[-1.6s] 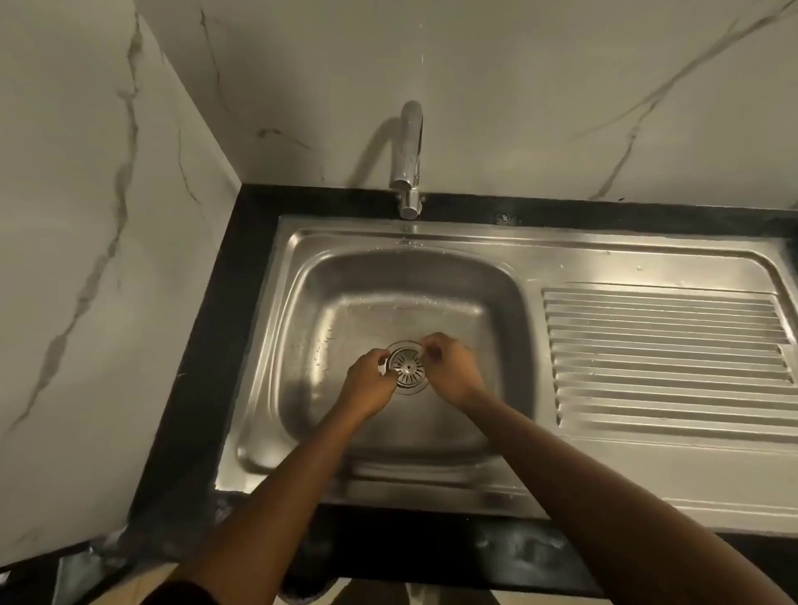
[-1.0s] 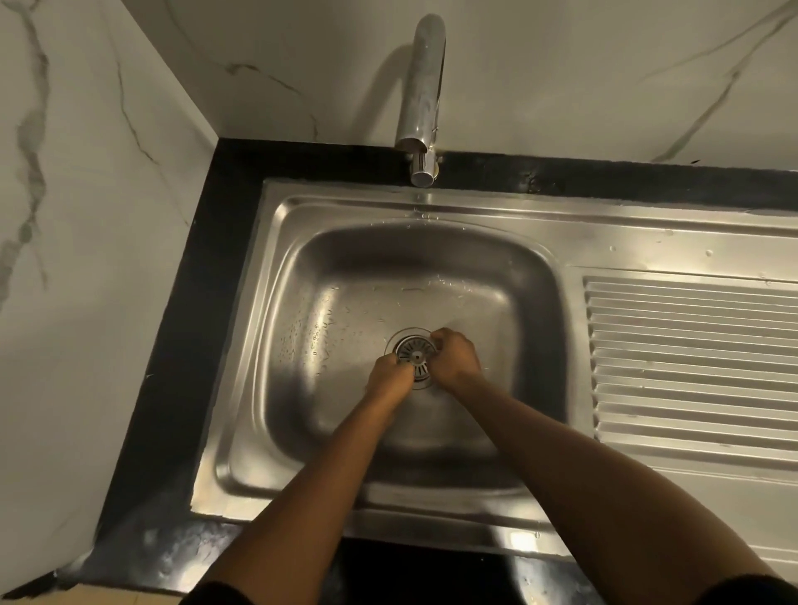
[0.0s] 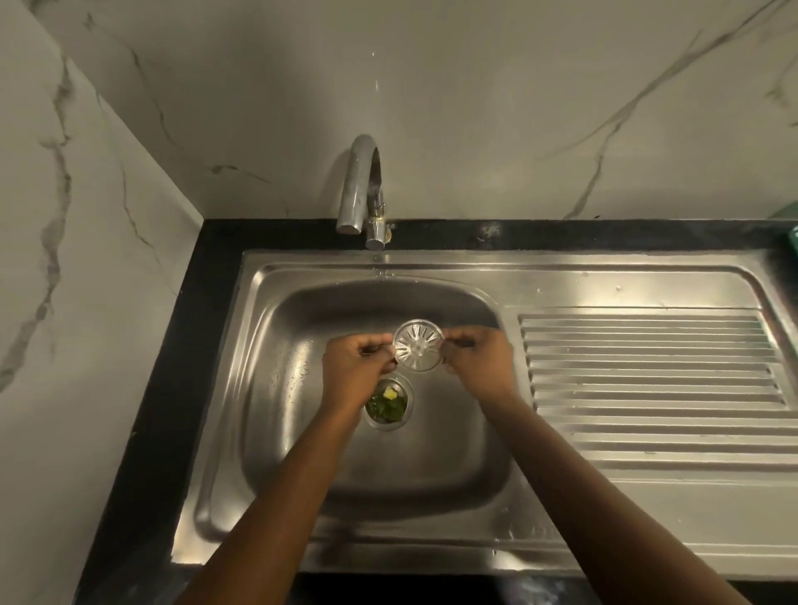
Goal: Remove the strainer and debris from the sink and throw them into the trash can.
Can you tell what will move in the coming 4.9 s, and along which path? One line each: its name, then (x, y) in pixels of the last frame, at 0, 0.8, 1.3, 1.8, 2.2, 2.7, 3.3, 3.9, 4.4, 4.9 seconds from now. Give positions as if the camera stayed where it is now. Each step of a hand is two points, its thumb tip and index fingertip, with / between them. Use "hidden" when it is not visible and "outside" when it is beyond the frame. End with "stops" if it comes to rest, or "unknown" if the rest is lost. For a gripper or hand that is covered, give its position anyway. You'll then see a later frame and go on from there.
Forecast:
round metal sink strainer: (418, 346) (481, 246) stops
green vegetable scraps: (387, 403) (387, 403) (387, 403) (387, 403) (387, 403) (386, 400) (387, 396) (395, 401) (330, 471) (275, 604)
left hand: (389, 352)/(389, 340) (454, 258)/(453, 244) (453, 258)/(448, 246) (373, 365)/(374, 351) (360, 412)/(358, 394) (364, 416)/(360, 402) (368, 407)/(365, 387) (363, 442)/(362, 427) outside outside
right hand: (443, 344)/(438, 340) (506, 250)/(505, 244) (517, 244)/(512, 250) (425, 361)/(418, 358) (393, 415)/(383, 401) (383, 421)/(374, 403) (377, 403)/(373, 396) (383, 450)/(377, 438) outside/(305, 590) outside

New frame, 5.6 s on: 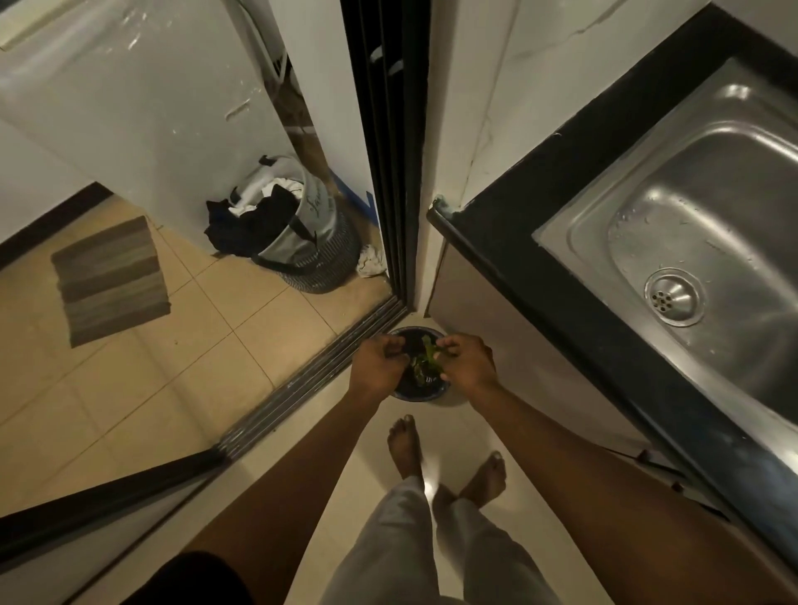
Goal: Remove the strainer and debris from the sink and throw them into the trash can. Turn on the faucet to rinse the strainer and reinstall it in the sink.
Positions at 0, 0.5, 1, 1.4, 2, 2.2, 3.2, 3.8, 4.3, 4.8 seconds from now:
green vegetable scraps: (428, 353) (425, 370) (425, 370) (425, 370) hidden hidden hidden hidden hidden hidden
left hand: (404, 358)/(402, 342) (415, 327)/(416, 313) (588, 276)/(604, 264) outside outside outside outside outside outside outside
right hand: (441, 356)/(441, 345) (461, 335)/(456, 327) (633, 299)/(635, 287) outside outside outside outside outside outside outside

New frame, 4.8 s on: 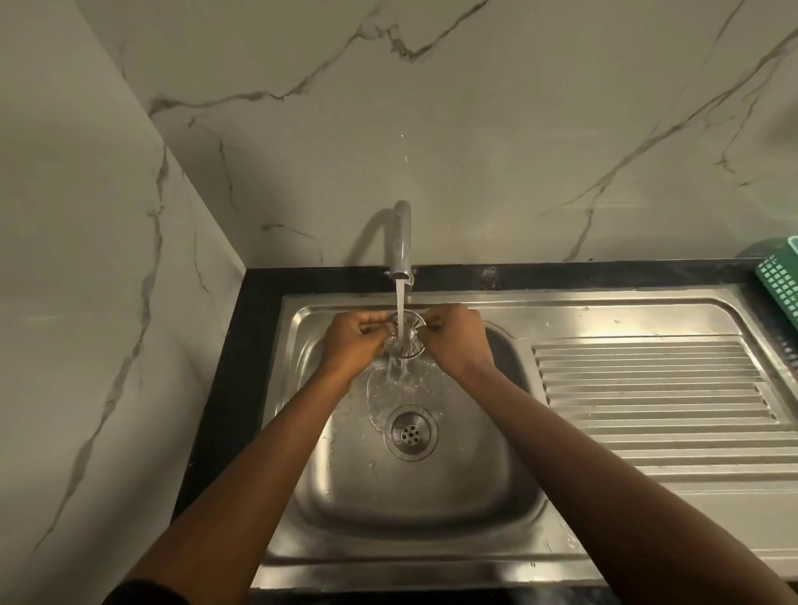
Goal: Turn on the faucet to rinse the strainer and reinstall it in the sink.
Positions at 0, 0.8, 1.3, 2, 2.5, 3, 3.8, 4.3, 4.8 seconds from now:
round metal sink strainer: (407, 334) (380, 343) (402, 345) (400, 346) (401, 336) (422, 334) (415, 340) (434, 359) (431, 361)
left hand: (389, 328)/(392, 314) (360, 352)/(358, 343) (384, 341)/(391, 346) (388, 335)/(387, 326) (385, 338)/(382, 329) (394, 328)/(402, 325) (375, 316)/(381, 314) (383, 300)/(382, 279) (381, 319)/(395, 276)
right hand: (428, 333)/(418, 336) (404, 335)/(396, 330) (408, 319)/(399, 323) (421, 328)/(409, 322) (416, 318)/(407, 307) (443, 311)/(430, 304) (439, 331)/(427, 328) (456, 353)/(452, 348) (452, 360)/(452, 352)

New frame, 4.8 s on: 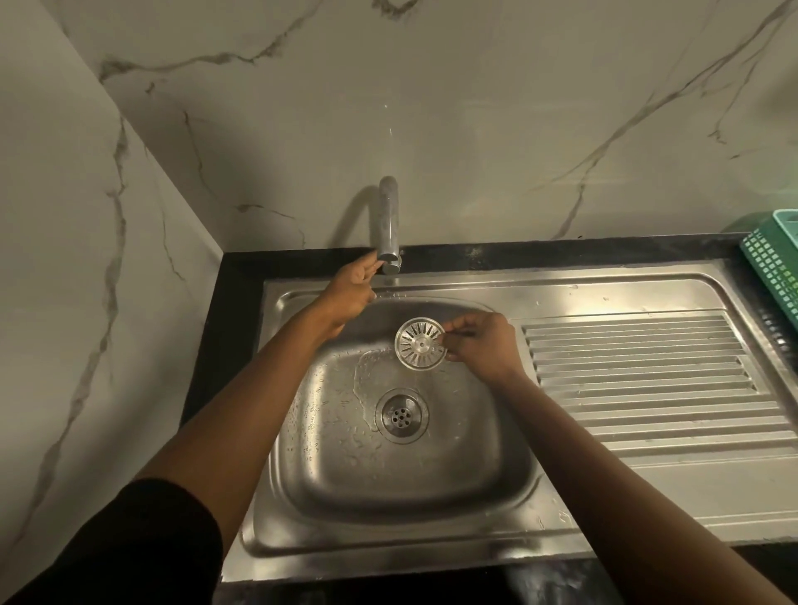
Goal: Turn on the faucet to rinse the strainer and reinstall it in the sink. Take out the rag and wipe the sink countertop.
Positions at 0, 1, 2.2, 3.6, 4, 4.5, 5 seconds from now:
round metal sink strainer: (421, 344) (402, 410) stops
left hand: (369, 302)/(382, 257) (379, 415)/(380, 415) (392, 396)/(393, 396) outside outside outside outside
right hand: (443, 342)/(444, 334) (422, 406)/(416, 405) (433, 393)/(425, 392) outside outside outside outside

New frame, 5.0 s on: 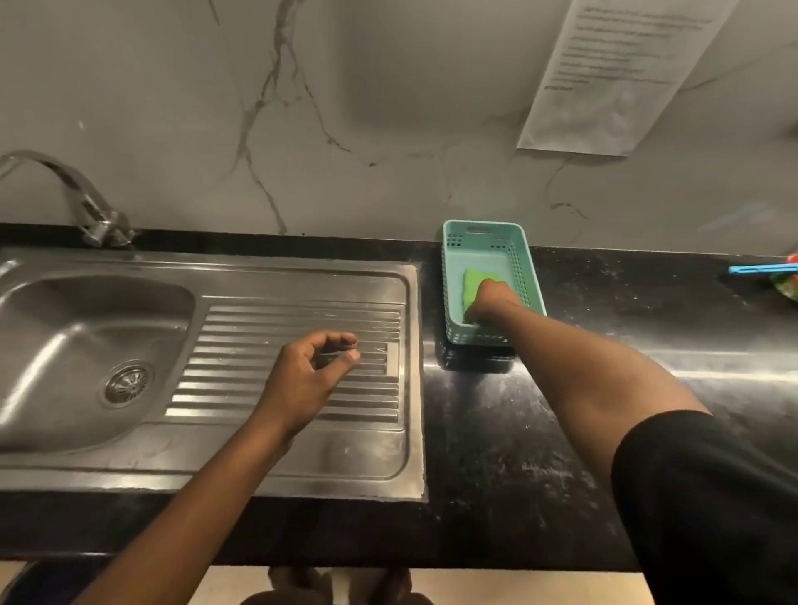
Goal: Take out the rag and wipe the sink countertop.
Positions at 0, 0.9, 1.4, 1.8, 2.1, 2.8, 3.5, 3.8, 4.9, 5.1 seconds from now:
green rag: (478, 291) (384, 276) (374, 334) (347, 425) (361, 352) (255, 364) (332, 356) (227, 371) (240, 389) (364, 392)
left hand: (352, 351)/(356, 338) (297, 347)/(301, 335) (266, 362)/(272, 350) (281, 350)/(287, 340) (261, 349)/(266, 339) (248, 347)/(254, 338) (205, 351)/(210, 341) (182, 354)/(189, 344) (186, 350)/(196, 342) (182, 354)/(190, 345)
right hand: (471, 318)/(482, 305) (393, 291)/(390, 245) (364, 357)/(362, 327) (343, 456)/(329, 414) (376, 369)/(379, 338) (226, 388)/(233, 373) (308, 371)/(327, 339) (198, 409)/(197, 371) (205, 438)/(241, 396) (329, 424)/(367, 394)

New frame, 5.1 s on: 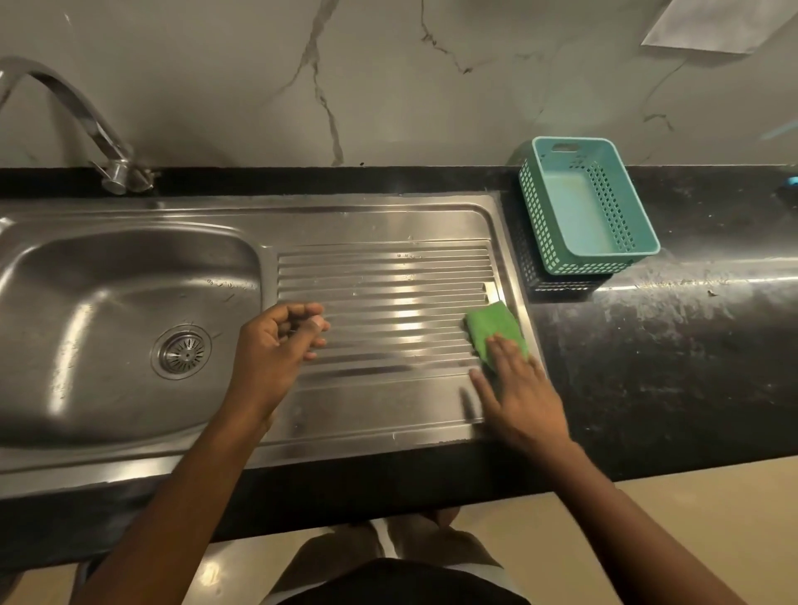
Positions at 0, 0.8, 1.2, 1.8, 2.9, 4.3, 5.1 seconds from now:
green rag: (497, 337) (373, 361) (479, 360) (404, 351) (355, 369) (268, 409) (258, 378)
left hand: (315, 317)/(320, 306) (289, 322)/(292, 311) (276, 329)/(281, 319) (297, 328)/(302, 317) (337, 326)/(342, 316) (274, 314)/(281, 305) (240, 310)/(244, 301)
right hand: (473, 373)/(490, 337) (340, 415)/(361, 362) (416, 375)/(466, 346) (384, 396)/(402, 357) (357, 392)/(345, 371) (269, 442)/(251, 413) (263, 416)/(249, 386)

